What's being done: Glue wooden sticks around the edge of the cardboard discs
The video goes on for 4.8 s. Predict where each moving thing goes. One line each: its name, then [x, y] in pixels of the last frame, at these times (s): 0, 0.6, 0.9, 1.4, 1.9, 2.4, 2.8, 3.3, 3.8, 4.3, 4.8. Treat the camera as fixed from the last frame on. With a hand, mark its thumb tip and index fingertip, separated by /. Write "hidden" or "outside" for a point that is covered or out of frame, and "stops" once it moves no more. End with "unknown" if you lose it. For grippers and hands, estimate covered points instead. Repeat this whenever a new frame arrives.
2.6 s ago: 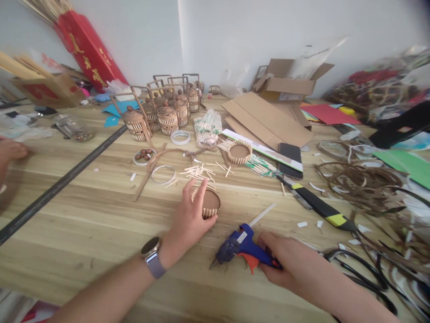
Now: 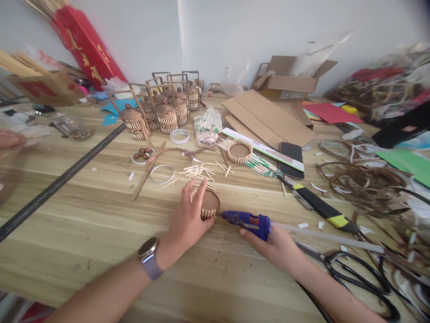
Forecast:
blue hot glue gun: [252, 223] [257, 215] [251, 250] [245, 253] stops
short wooden stick: [283, 189] [283, 189] [283, 189] [278, 189] [274, 189] [257, 188] [219, 209] [220, 214] stops
right hand: [240, 228]/[233, 220] [245, 221]/[245, 228] [247, 245]/[257, 273] [282, 193]/[280, 196] [279, 191]/[273, 191] [257, 189]/[254, 192] [220, 209]/[217, 209] [224, 214]/[218, 215] [223, 214]/[216, 215] stops

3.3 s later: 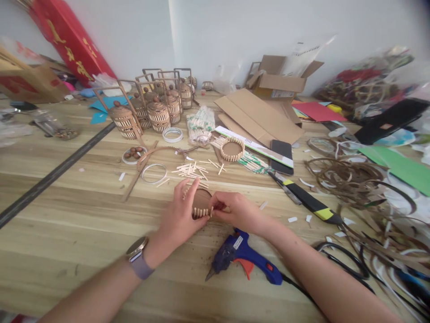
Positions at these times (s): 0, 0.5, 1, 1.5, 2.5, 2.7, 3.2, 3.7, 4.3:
blue hot glue gun: [236, 249] [236, 249] [236, 249] [236, 249] [238, 248] [241, 241] [254, 204] [248, 217] [245, 218]
right hand: [216, 212]/[211, 213] [216, 212]/[209, 213] [215, 209]/[210, 213] [215, 209]/[210, 211] [262, 268]/[254, 259] [265, 256]/[264, 252] [242, 214]/[243, 218] [236, 222]/[229, 216] [234, 223]/[226, 214]

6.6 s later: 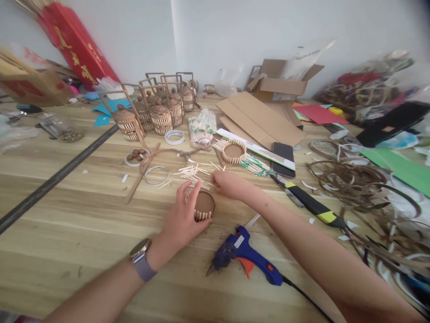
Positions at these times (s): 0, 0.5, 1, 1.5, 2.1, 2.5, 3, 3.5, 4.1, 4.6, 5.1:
short wooden stick: [211, 184] [220, 198] [214, 214] [210, 214] [210, 215] hidden hidden hidden hidden hidden hidden
long white and green strip: [256, 148] [256, 148] [256, 148] [256, 148] [256, 148] [256, 148] [253, 147] [251, 146] [249, 145] stops
right hand: [217, 187]/[213, 184] [223, 205]/[221, 207] [218, 215]/[213, 219] [213, 214]/[211, 219] [213, 213]/[210, 218] [267, 189]/[268, 186] [277, 163]/[296, 156] [269, 161]/[294, 153] [268, 158]/[266, 157] [254, 168]/[253, 174] [267, 265]/[260, 259]

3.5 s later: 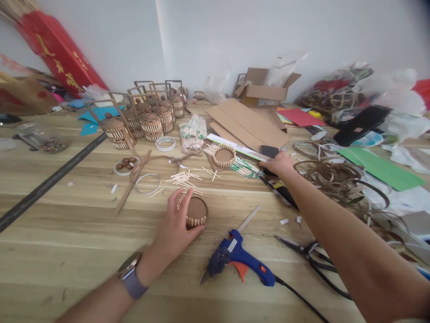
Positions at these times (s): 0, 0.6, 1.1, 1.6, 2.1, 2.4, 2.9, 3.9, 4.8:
blue hot glue gun: [231, 251] [231, 251] [231, 251] [232, 250] [248, 219] [245, 220] [241, 225] [240, 224] [236, 248]
right hand: [258, 163]/[279, 155] [257, 161]/[255, 160] [243, 172]/[243, 177] [260, 266]/[253, 261] [234, 229]/[233, 229] [232, 229]/[227, 225] [230, 232]/[228, 229] [229, 231]/[229, 229] [238, 212]/[247, 218]

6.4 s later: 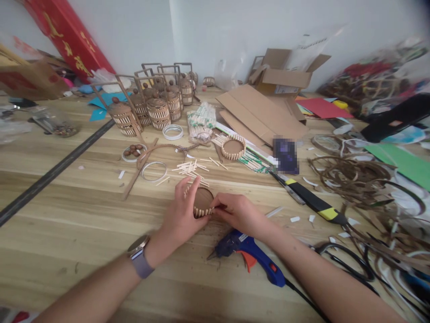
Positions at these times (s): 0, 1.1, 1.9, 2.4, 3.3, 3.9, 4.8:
cardboard disc partly edged with sticks: [201, 199] [203, 207] [206, 215] [205, 213] [200, 202] stops
blue hot glue gun: [241, 243] [241, 243] [241, 243] [241, 243] [241, 243] [276, 222] [257, 217]
bunch of short wooden sticks: [189, 168] [189, 168] [189, 166] [192, 167] [229, 176] stops
left hand: [204, 211]/[200, 176] [212, 222]/[203, 183] [217, 239]/[205, 194] [217, 235]/[204, 191] [206, 219]/[200, 177] [205, 215]/[199, 176] [203, 217]/[198, 176]
right hand: [216, 210]/[212, 213] [206, 169]/[204, 172] [196, 173]/[197, 175] [188, 173]/[187, 170] [252, 227]/[265, 232] [270, 248]/[270, 245] [242, 223]/[243, 230]

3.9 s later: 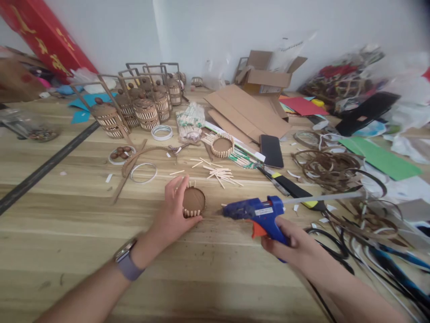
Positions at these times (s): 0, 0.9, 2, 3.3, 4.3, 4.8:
blue hot glue gun: [262, 213] [245, 209] [236, 221] [236, 221] [233, 239] [233, 239]
left hand: [197, 213]/[189, 175] [195, 215]/[188, 174] [195, 215]/[188, 173] [195, 214]/[188, 173] [198, 215]/[190, 174] [204, 212]/[200, 171]
right hand: [258, 237]/[258, 235] [232, 217]/[233, 223] [226, 227]/[226, 226] [226, 228]/[226, 224] unknown

